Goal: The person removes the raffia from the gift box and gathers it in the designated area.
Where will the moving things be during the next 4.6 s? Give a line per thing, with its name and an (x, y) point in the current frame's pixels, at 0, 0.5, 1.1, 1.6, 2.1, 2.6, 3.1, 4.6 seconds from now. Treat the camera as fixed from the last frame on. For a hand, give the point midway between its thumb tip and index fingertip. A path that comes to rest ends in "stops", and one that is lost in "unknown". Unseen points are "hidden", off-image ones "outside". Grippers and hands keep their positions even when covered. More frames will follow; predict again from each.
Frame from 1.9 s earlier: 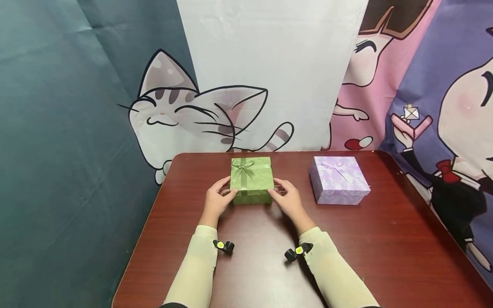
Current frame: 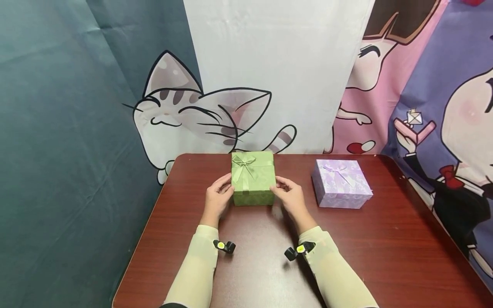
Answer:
green gift box lid: (253, 172) (254, 169) (254, 180) (254, 206) (254, 224) (254, 230) stops
red raffia bunch: hidden hidden hidden (253, 177) (253, 177) (253, 177) (253, 177) (243, 184)
left hand: (232, 182) (230, 180) (228, 186) (233, 203) (228, 215) (231, 221) (231, 204) (237, 194)
right hand: (273, 183) (274, 182) (277, 188) (275, 201) (278, 216) (276, 221) (280, 207) (241, 185)

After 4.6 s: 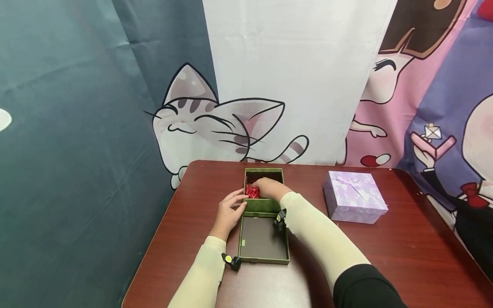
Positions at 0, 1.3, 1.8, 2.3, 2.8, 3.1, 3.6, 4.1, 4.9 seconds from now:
red raffia bunch: (253, 191) (287, 165) (298, 183) (298, 196) (299, 196) (305, 194) stops
left hand: (247, 200) (247, 201) (246, 201) (246, 201) (244, 199) (244, 197) (308, 217) (336, 200) (339, 199)
right hand: (252, 193) (288, 160) (300, 177) (297, 190) (297, 185) (315, 186) (380, 198) stops

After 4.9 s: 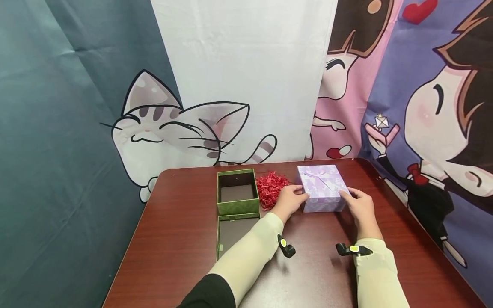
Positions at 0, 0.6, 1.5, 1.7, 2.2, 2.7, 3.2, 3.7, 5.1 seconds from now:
purple gift box lid: (323, 183) (323, 182) (324, 181) (324, 181) (326, 179) (330, 174) (346, 187) (342, 226) (333, 241)
left hand: (307, 192) (307, 192) (308, 191) (308, 192) (308, 190) (311, 186) (316, 198) (308, 224) (312, 198)
right hand: (344, 190) (344, 190) (345, 189) (345, 189) (346, 189) (351, 186) (359, 196) unknown

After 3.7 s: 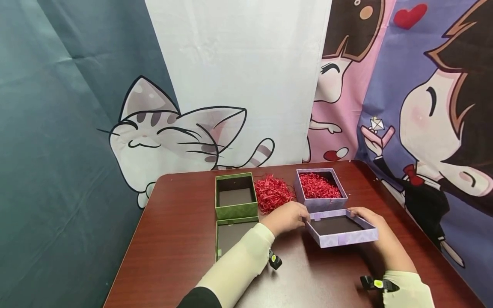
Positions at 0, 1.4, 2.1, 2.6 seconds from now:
purple gift box lid: (340, 228) (332, 244) stops
red raffia bunch: (319, 186) (312, 183) (309, 184) (333, 169)
left hand: (307, 227) (310, 201) stops

